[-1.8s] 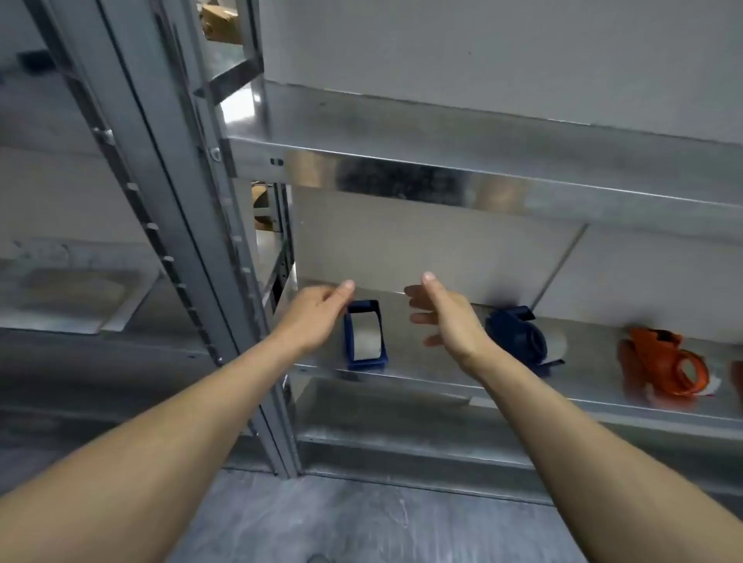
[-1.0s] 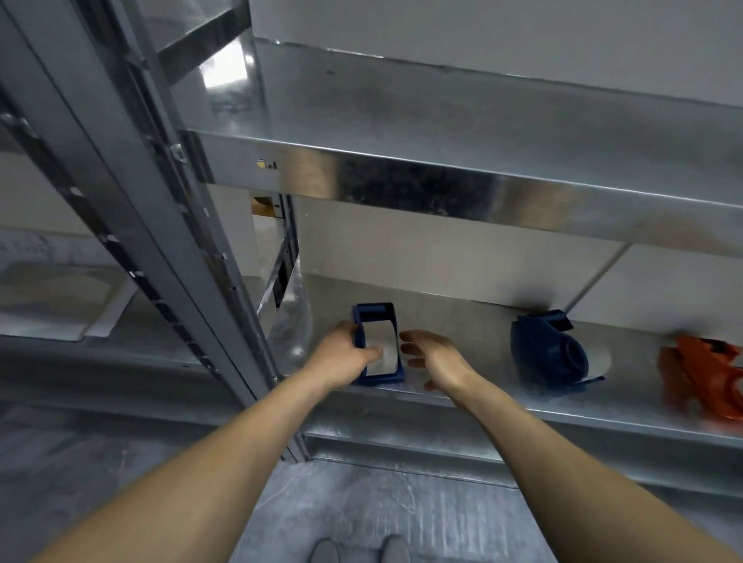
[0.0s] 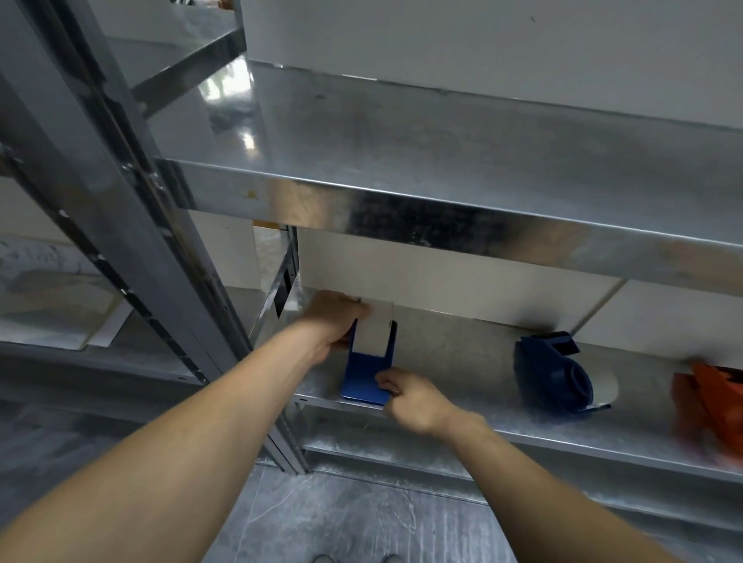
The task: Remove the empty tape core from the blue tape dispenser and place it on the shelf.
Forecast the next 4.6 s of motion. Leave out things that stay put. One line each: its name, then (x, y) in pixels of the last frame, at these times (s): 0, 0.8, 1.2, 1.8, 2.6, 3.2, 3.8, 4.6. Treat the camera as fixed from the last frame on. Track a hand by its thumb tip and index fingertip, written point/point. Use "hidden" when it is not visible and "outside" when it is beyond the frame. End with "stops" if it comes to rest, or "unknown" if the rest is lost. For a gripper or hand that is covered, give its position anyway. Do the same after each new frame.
blue tape dispenser: (369, 362) (362, 361) (363, 359) (360, 353) (352, 349) (352, 352) stops
empty cardboard tape core: (374, 329) (367, 327) (368, 321) (438, 328) (431, 350) (418, 356) (419, 363) (522, 440)
left hand: (370, 308)/(368, 312) (363, 294)/(364, 308) (363, 290)/(366, 310) (366, 287)/(362, 299) (349, 288)/(347, 301) (345, 291)/(341, 309) (356, 286)/(338, 274) (709, 423)/(647, 364)
right hand: (398, 408)/(382, 379) (387, 353)/(383, 356) (366, 326)/(383, 340) (428, 338)/(426, 325) (424, 358)/(420, 349) (413, 348)/(412, 328) (420, 357)/(419, 343) outside

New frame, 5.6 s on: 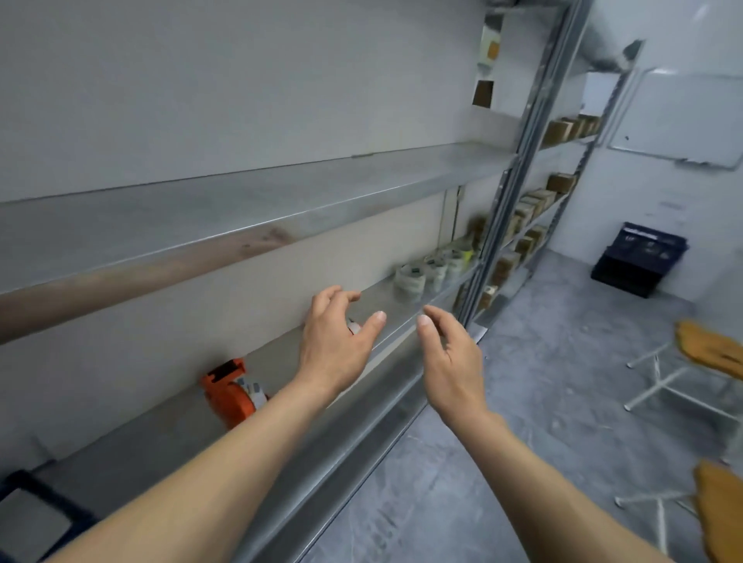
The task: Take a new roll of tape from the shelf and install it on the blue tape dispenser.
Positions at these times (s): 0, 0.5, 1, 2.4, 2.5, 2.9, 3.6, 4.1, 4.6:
roll of clear tape: (409, 282) (409, 282) (409, 282) (409, 282) (409, 282) (406, 280) (406, 262) (406, 261) (405, 332)
left hand: (379, 314)/(360, 298) (436, 285)/(419, 273) (485, 256)/(466, 250) (433, 229)/(416, 229) (432, 230)/(415, 230) (426, 240)/(406, 242) (427, 241)/(406, 243) (435, 247)/(413, 254) (454, 328)/(437, 333)
right hand: (427, 316)/(420, 302) (491, 279)/(479, 275) (540, 243)/(521, 244) (437, 236)/(431, 234) (434, 244)/(427, 240) (431, 276)/(419, 278) (422, 245)/(421, 246) (437, 243)/(430, 245) (444, 299)/(440, 311)

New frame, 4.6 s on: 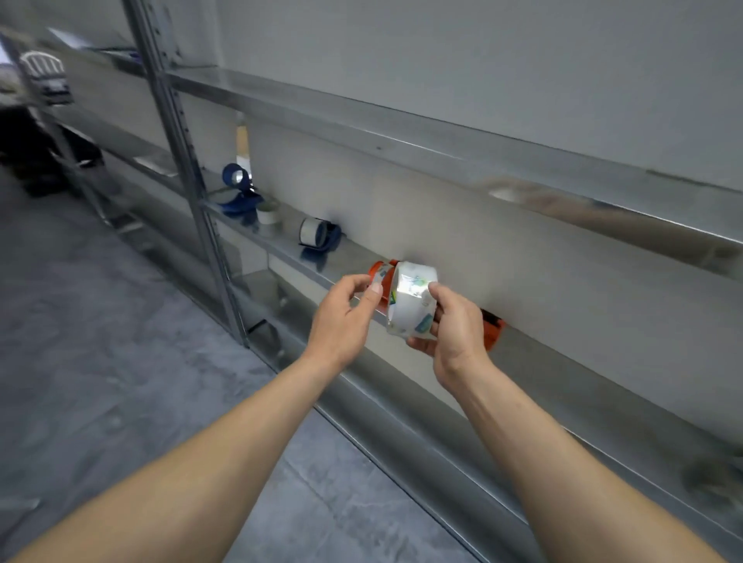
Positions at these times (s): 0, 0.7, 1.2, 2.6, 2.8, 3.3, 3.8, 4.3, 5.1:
roll of clear tape: (412, 300) (312, 263) (258, 251) (168, 172) (187, 165) (200, 160) (240, 171) (256, 177) (248, 189)
left hand: (377, 283)/(376, 280) (260, 256)/(256, 256) (198, 240)/(197, 241) (151, 164)/(153, 161) (165, 156)/(167, 152) (182, 146)/(185, 146) (210, 152)/(218, 150) (226, 169)/(236, 173) (229, 167)/(239, 169)
right hand: (428, 286)/(414, 289) (323, 245)/(314, 252) (262, 227)/(250, 240) (157, 165)/(150, 158) (182, 152)/(174, 153) (186, 156)/(187, 147) (232, 156)/(236, 156) (249, 162)/(254, 158) (241, 176)/(246, 171)

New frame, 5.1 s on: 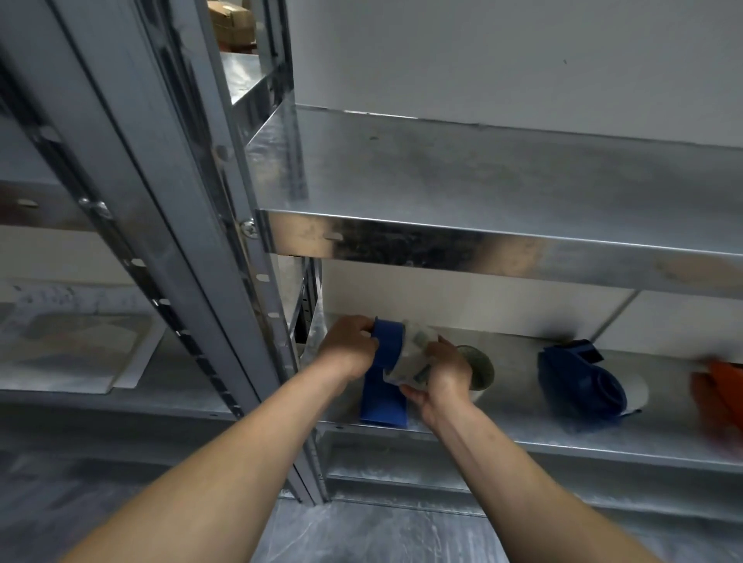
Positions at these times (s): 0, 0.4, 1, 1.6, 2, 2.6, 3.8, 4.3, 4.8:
blue tape dispenser: (384, 376) (390, 386) (396, 387) (395, 381) (394, 379) (394, 381) (415, 370) (408, 373) (405, 372)
roll of clear tape: (412, 354) (397, 347) (399, 355) (400, 389) (395, 388) (395, 383) (416, 335) (406, 338) (403, 337)
left hand: (372, 338)/(386, 330) (375, 332)/(391, 337) (397, 327)/(395, 346) (396, 357)/(388, 393) (399, 374)/(396, 378) (397, 352)/(399, 375) (427, 316)/(413, 326) (414, 323)/(404, 333) (409, 324)/(401, 333)
right hand: (427, 351)/(421, 332) (416, 325)/(396, 327) (413, 337)/(403, 336) (407, 362)/(403, 383) (407, 365)/(399, 375) (419, 357)/(401, 380) (416, 406)/(421, 362) (413, 421)/(409, 369) (410, 418)/(407, 364)

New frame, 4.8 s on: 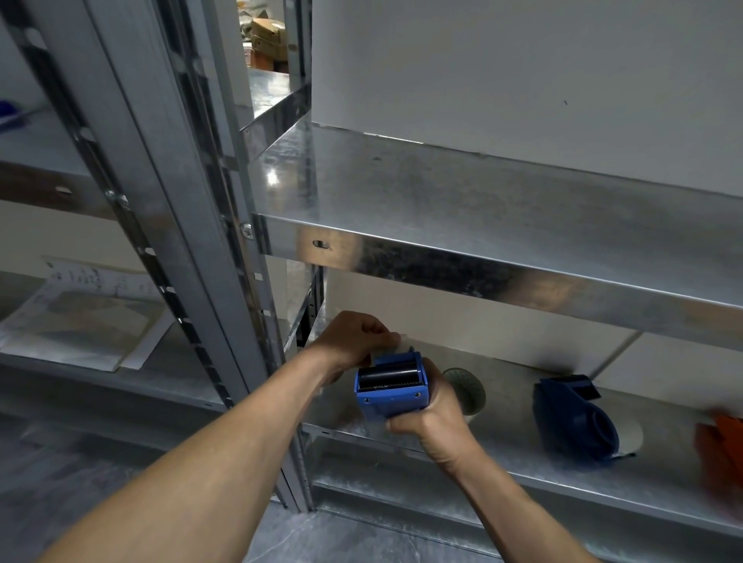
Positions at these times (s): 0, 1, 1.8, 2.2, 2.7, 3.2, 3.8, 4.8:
blue tape dispenser: (392, 384) (418, 366) (407, 364) (399, 366) (400, 373) stops
left hand: (400, 338)/(391, 346) (396, 314)/(395, 322) (413, 303)/(415, 315) (415, 296)/(421, 311) (407, 286)/(414, 295) (402, 280)/(405, 293) (428, 284)/(428, 306) (410, 337)/(409, 341)
right hand: (388, 429)/(393, 376) (399, 399)/(406, 364) (396, 397)/(407, 353) (389, 400)/(402, 358) (390, 400)/(399, 363) (390, 404)/(399, 367) (394, 399)/(403, 363) (395, 366)/(393, 360)

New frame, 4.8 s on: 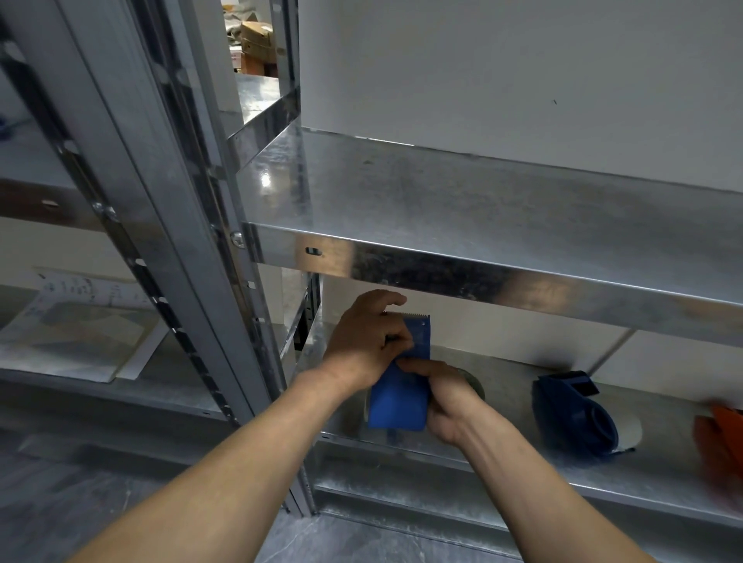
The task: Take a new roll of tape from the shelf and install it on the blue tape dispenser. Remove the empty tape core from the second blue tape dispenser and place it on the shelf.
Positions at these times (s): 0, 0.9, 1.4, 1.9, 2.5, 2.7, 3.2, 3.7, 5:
blue tape dispenser: (402, 374) (415, 350) (389, 366) (362, 393) stops
roll of clear tape: hidden (379, 357) (365, 379) (348, 399) (352, 396) (352, 396) (349, 398) stops
left hand: (406, 340)/(406, 344) (375, 319)/(389, 333) (362, 342)/(344, 344) (349, 383)/(344, 364) (349, 381)/(350, 359) (349, 379)/(343, 352) (348, 379)/(339, 343) (359, 354)/(351, 320) (635, 437)/(604, 393)
right hand: (393, 369)/(391, 362) (444, 310)/(402, 329) (413, 349)/(399, 351) (368, 390)/(368, 379) (372, 384)/(380, 376) (370, 388)/(391, 369) (378, 389)/(401, 365) (388, 373)/(412, 349) (704, 452)/(704, 423)

